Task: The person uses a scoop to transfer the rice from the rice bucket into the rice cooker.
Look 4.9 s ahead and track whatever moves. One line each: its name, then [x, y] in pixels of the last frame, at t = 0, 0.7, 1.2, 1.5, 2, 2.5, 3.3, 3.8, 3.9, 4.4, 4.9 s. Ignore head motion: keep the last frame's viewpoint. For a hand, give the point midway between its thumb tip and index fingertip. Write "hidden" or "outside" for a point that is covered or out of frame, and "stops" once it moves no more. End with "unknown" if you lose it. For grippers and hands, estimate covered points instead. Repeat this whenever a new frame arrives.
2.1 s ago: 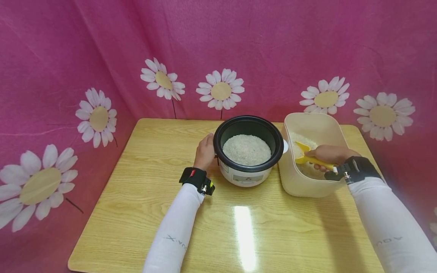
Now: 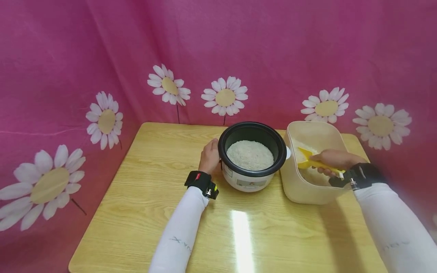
yellow plastic scoop: [311, 162] [316, 155] [319, 153] [322, 153] [324, 153] [327, 152] [320, 150] [303, 149] [300, 149] [289, 148] [277, 149]
right hand: [310, 163] [316, 159] [319, 157] [322, 158] [326, 158] [330, 159] [322, 156] [307, 157] [305, 157] [293, 157] [284, 160]

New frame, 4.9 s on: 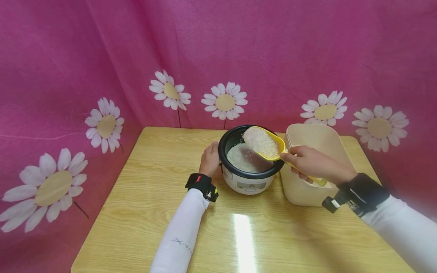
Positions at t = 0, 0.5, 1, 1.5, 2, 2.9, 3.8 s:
yellow plastic scoop: [277, 151] [273, 149] [274, 147] [276, 147] [278, 145] [280, 141] [309, 131]
right hand: [283, 162] [278, 160] [280, 158] [280, 156] [284, 155] [288, 153] [313, 145]

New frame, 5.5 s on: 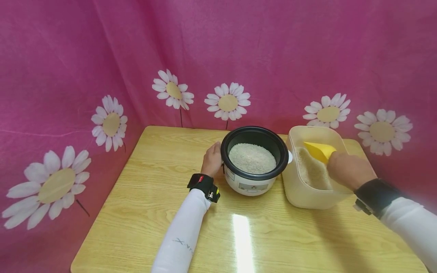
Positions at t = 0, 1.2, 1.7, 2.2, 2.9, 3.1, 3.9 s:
yellow plastic scoop: [326, 153] [323, 159] [322, 160] [321, 161] [319, 162] [318, 163] [316, 165]
right hand: [332, 169] [327, 171] [325, 175] [324, 176] [321, 177] [321, 178] [316, 177]

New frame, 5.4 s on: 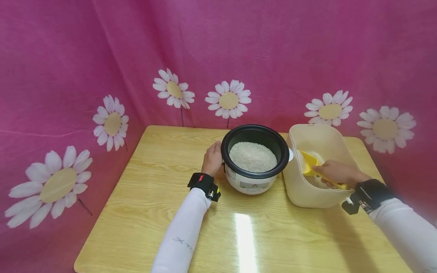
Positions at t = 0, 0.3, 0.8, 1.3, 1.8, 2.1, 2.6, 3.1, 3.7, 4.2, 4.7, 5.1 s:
yellow plastic scoop: [314, 168] [314, 167] [314, 164] [315, 161] [319, 158] [325, 156] [333, 153] [334, 149] [310, 149] [291, 152] [281, 154] [280, 155]
right hand: [313, 174] [312, 172] [312, 169] [314, 166] [317, 163] [324, 160] [332, 159] [335, 156] [314, 155] [294, 161] [283, 165] [283, 166]

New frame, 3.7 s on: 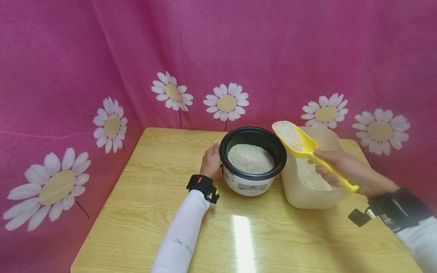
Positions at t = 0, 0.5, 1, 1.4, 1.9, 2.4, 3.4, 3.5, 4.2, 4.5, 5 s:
yellow plastic scoop: [307, 150] [288, 153] [278, 155] [277, 156] [279, 151] [283, 146] [288, 141] [288, 141] [320, 140] [330, 150] [332, 165]
right hand: [311, 157] [291, 163] [280, 167] [280, 167] [282, 164] [286, 157] [295, 153] [295, 153] [321, 150] [334, 162] [336, 175]

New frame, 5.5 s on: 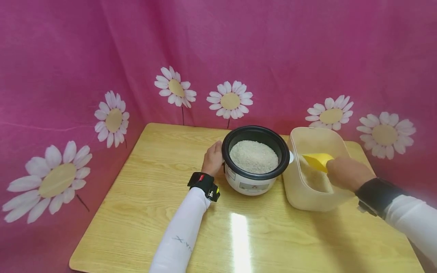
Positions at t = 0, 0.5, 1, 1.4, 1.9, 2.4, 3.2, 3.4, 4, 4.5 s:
yellow plastic scoop: [325, 162] [326, 169] [326, 175] [326, 180] [318, 176] [314, 174] [311, 172] [311, 171] stops

